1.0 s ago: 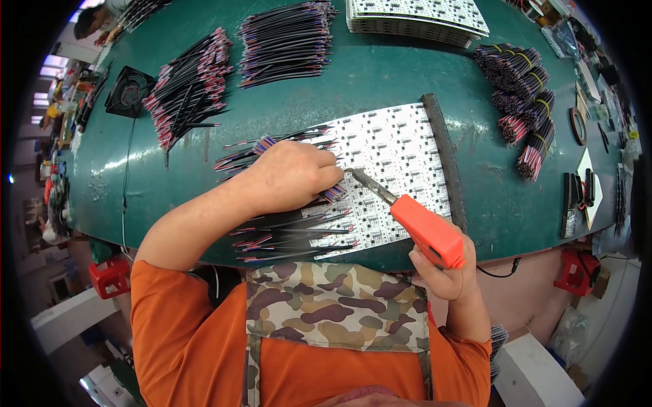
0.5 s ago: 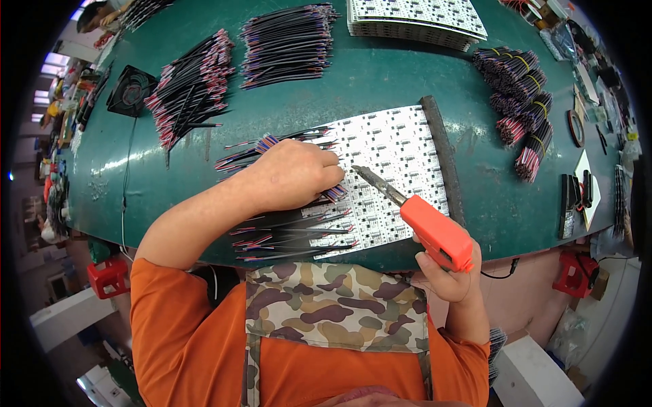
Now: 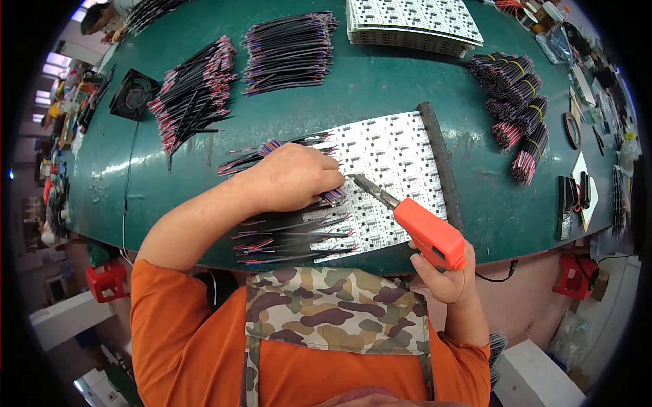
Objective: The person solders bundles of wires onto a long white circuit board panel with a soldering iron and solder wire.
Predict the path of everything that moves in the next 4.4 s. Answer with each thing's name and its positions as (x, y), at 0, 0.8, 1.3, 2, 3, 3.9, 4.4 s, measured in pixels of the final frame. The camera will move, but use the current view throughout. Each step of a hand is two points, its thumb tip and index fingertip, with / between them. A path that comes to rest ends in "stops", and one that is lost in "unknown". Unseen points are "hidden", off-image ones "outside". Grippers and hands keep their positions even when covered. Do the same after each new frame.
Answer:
orange soldering gun: (422, 227) (425, 230) (418, 225) (437, 227) (449, 238) (422, 241) (417, 244)
handful of black wires with red and blue ends: (303, 173) (304, 172) (302, 174) (301, 173) (300, 158) (304, 192) (305, 192)
left hand: (321, 189)/(326, 183) (325, 189)/(324, 185) (326, 188)/(324, 184) (319, 189)/(336, 179) (329, 171)/(326, 153) (326, 206)/(330, 199) (327, 207)/(328, 199)
right hand: (416, 258)/(423, 222) (416, 262)/(424, 225) (412, 255)/(419, 219) (424, 259)/(432, 227) (438, 268)/(445, 239) (417, 270)/(422, 238) (416, 272)/(423, 238)

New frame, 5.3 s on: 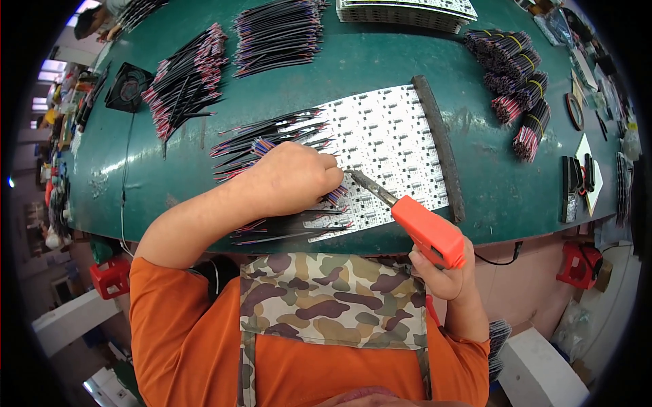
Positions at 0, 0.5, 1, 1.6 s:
orange soldering gun: (420, 224) (419, 226) (434, 227) (439, 236)
handful of black wires with red and blue ends: (300, 171) (297, 178) (296, 168) (297, 184)
right hand: (416, 255)/(420, 223) (415, 258)/(423, 222) (424, 261)/(433, 227) (432, 265)/(435, 240)

